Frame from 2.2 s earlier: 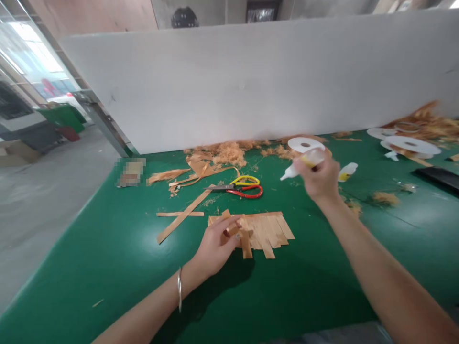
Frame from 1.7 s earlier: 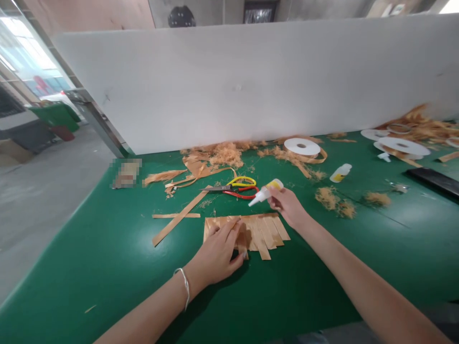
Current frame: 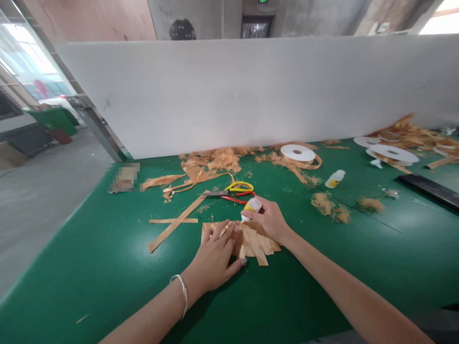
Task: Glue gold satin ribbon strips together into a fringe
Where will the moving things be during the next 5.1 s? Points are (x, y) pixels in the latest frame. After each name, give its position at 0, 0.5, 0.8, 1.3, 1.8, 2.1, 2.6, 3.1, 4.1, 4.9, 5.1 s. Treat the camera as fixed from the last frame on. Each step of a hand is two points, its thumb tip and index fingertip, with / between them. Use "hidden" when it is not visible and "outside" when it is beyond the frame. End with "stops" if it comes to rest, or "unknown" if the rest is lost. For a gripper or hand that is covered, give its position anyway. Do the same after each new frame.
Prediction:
white glue bottle with yellow label: (252, 207) (252, 207) (251, 208) (254, 209) (263, 201) (266, 200) (262, 202) (251, 213) (255, 208) (267, 197) (270, 195)
left hand: (247, 261)/(242, 236) (247, 261)/(243, 238) (246, 260)/(243, 235) (245, 259)/(241, 239) (244, 258)/(241, 234) (238, 249)/(243, 233) (235, 248)/(242, 232) (238, 251)/(242, 235) (247, 260)/(243, 231) (247, 258)/(243, 228) (247, 256)/(243, 228)
right hand: (243, 210)/(252, 213) (242, 210)/(252, 214) (242, 209)/(252, 213) (243, 208)/(253, 214) (257, 198)/(265, 203) (263, 198)/(264, 198) (256, 202)/(261, 189) (246, 217)/(244, 206) (246, 213)/(247, 199) (262, 192)/(271, 186) (267, 189)/(269, 187)

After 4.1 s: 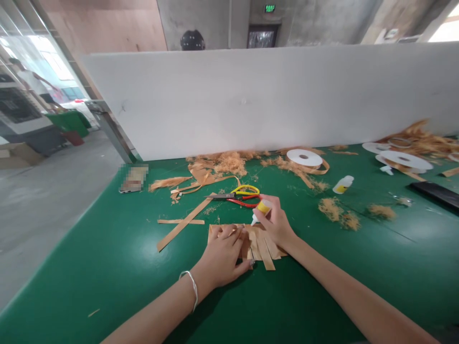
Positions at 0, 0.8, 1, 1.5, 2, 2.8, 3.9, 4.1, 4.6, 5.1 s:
white glue bottle with yellow label: (262, 210) (274, 200) (277, 197) (264, 206) (260, 209) (259, 211) (261, 210) (265, 206) (257, 210) (260, 210)
right hand: (253, 215)/(255, 201) (269, 195)/(278, 189) (275, 191)/(277, 190) (259, 205)/(259, 203) (252, 211)/(254, 209) (250, 211)/(259, 214) (250, 214)/(259, 212) (254, 208)/(261, 208) (246, 215)/(253, 214) (251, 213)/(259, 212)

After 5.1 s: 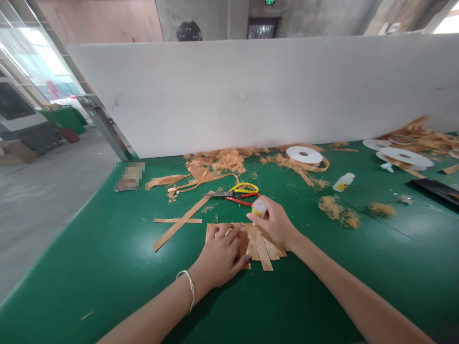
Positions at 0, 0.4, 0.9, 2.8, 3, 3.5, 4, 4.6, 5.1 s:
white glue bottle with yellow label: (258, 209) (257, 209) (261, 206) (426, 186) (354, 180) (238, 193) (264, 173) (274, 182) (271, 202)
left hand: (250, 255)/(248, 232) (250, 255)/(247, 234) (251, 254)/(247, 236) (238, 245)/(247, 226) (239, 246)/(247, 229) stops
right hand: (249, 213)/(257, 212) (247, 213)/(255, 212) (251, 210)/(260, 210) (390, 181)/(407, 192) (326, 176)/(334, 180) (228, 196)/(243, 198) (277, 140)/(277, 157) (276, 170)/(274, 180) (271, 196)/(269, 203)

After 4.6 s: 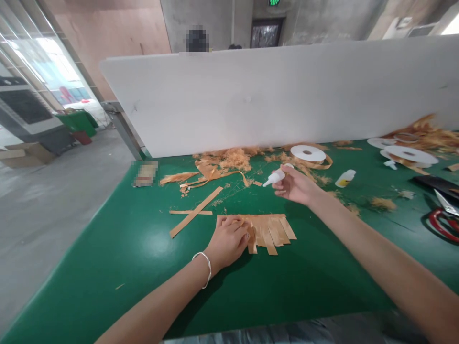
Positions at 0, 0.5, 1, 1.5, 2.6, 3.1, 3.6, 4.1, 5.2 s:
white glue bottle with yellow label: (278, 176) (276, 194) (267, 199) (265, 199) (272, 198) (281, 197) (291, 198) (298, 198) (326, 175)
right hand: (279, 165)/(278, 174) (275, 188)/(273, 195) (261, 200)/(266, 201) (258, 200)/(265, 203) (265, 198)/(271, 200) (274, 197)/(282, 202) (282, 198)/(291, 203) (289, 199)/(299, 204) (321, 180)/(336, 176)

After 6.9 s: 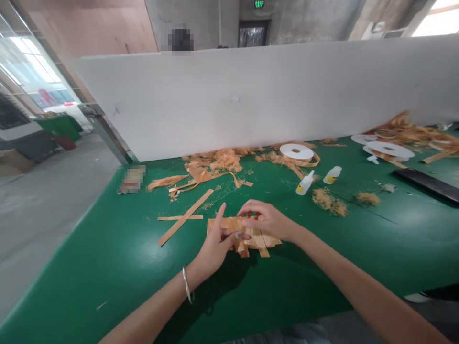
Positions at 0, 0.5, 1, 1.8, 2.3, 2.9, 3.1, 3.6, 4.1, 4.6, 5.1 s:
short gold satin ribbon strip: (234, 226) (233, 227) (233, 224) (250, 230) (250, 230) (248, 231) stops
left hand: (242, 231)/(223, 206) (227, 214)/(239, 219) (230, 221)/(221, 209) (247, 236)/(237, 228) (253, 259)/(255, 241) (256, 259)/(252, 237) (256, 257)/(251, 237) (253, 252)/(249, 236) (252, 251)/(248, 238) (252, 252)/(246, 235) (253, 253)/(246, 231)
right hand: (244, 218)/(242, 218) (241, 221)/(245, 219) (238, 234)/(244, 242) (246, 214)/(251, 217) (247, 216)/(251, 220) (244, 215)/(249, 219) (245, 216)/(248, 219) (245, 217)/(248, 219) (245, 217)/(248, 219) (256, 218)/(252, 218) (252, 225)/(244, 219)

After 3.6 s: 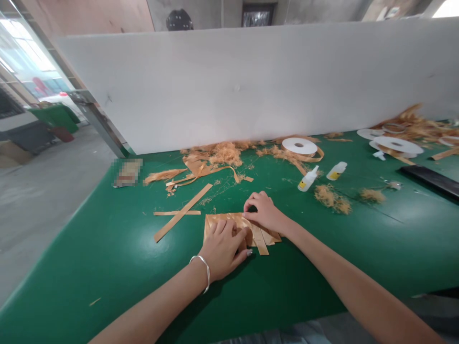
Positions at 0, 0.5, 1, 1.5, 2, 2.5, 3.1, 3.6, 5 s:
left hand: (251, 250)/(248, 233) (251, 249)/(247, 235) (251, 249)/(245, 232) (251, 251)/(244, 228) (250, 250)/(244, 227) (250, 250)/(245, 228) (250, 250)/(245, 228) (250, 250)/(245, 228) (191, 202)/(187, 199)
right hand: (243, 213)/(247, 215) (244, 213)/(247, 215) (255, 215)/(251, 215) (251, 222)/(243, 215) (251, 222)/(243, 216) (251, 222)/(243, 216) (250, 222)/(243, 216) (250, 221)/(243, 215) (251, 217)/(254, 224)

